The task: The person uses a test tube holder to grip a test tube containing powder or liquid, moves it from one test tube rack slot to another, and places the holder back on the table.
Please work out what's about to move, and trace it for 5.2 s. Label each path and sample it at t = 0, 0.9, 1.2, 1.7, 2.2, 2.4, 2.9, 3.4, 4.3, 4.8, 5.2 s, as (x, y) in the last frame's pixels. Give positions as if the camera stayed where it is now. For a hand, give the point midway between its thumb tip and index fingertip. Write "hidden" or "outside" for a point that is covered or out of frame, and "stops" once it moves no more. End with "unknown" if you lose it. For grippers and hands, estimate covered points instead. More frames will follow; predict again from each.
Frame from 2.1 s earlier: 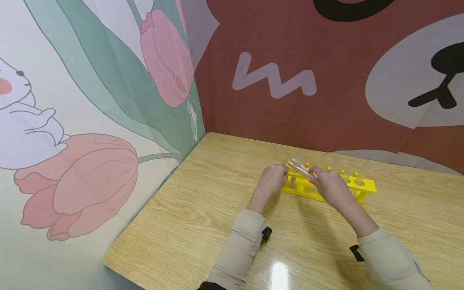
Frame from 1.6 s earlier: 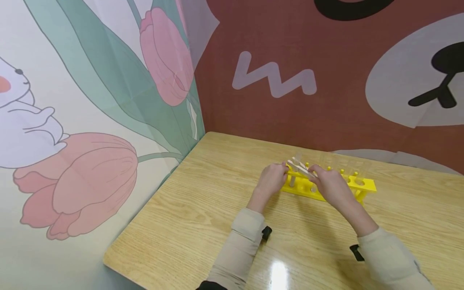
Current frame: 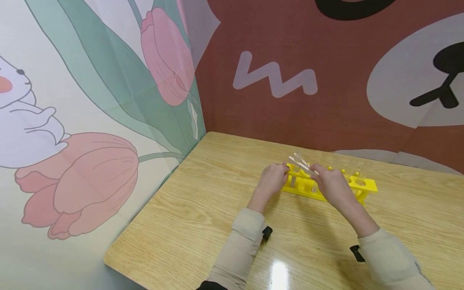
wooden test tube holder: (307, 167) (308, 165) (308, 163) (308, 162) (308, 160) (308, 161) (309, 160) stops

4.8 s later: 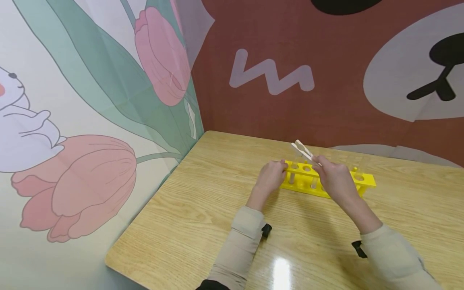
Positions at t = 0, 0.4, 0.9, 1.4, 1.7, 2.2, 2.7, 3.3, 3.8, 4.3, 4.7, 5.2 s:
wooden test tube holder: (309, 155) (309, 155) (309, 155) (309, 155) (309, 155) (310, 155) (310, 155) (313, 156) (315, 158) (316, 158) stops

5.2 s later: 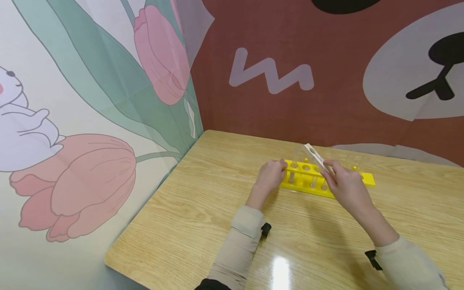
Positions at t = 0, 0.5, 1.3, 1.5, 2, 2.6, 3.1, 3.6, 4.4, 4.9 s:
wooden test tube holder: (319, 160) (321, 160) (322, 163) (321, 163) (323, 165) (327, 168) (329, 169) (331, 171) (332, 173) (336, 174)
right hand: (324, 169) (327, 171) (330, 173) (331, 174) (333, 177) (337, 180) (340, 181) (339, 182) (343, 185) (347, 186)

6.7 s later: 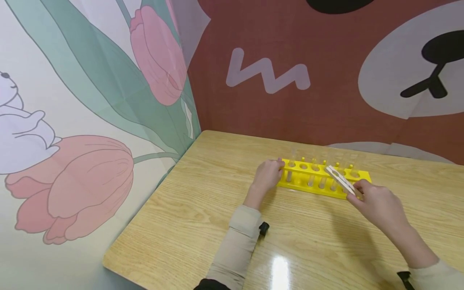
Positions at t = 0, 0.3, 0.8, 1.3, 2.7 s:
wooden test tube holder: (343, 181) (343, 181) (345, 184) (348, 187) (351, 193)
right hand: (354, 194) (355, 195) (356, 197) (358, 202) (360, 209)

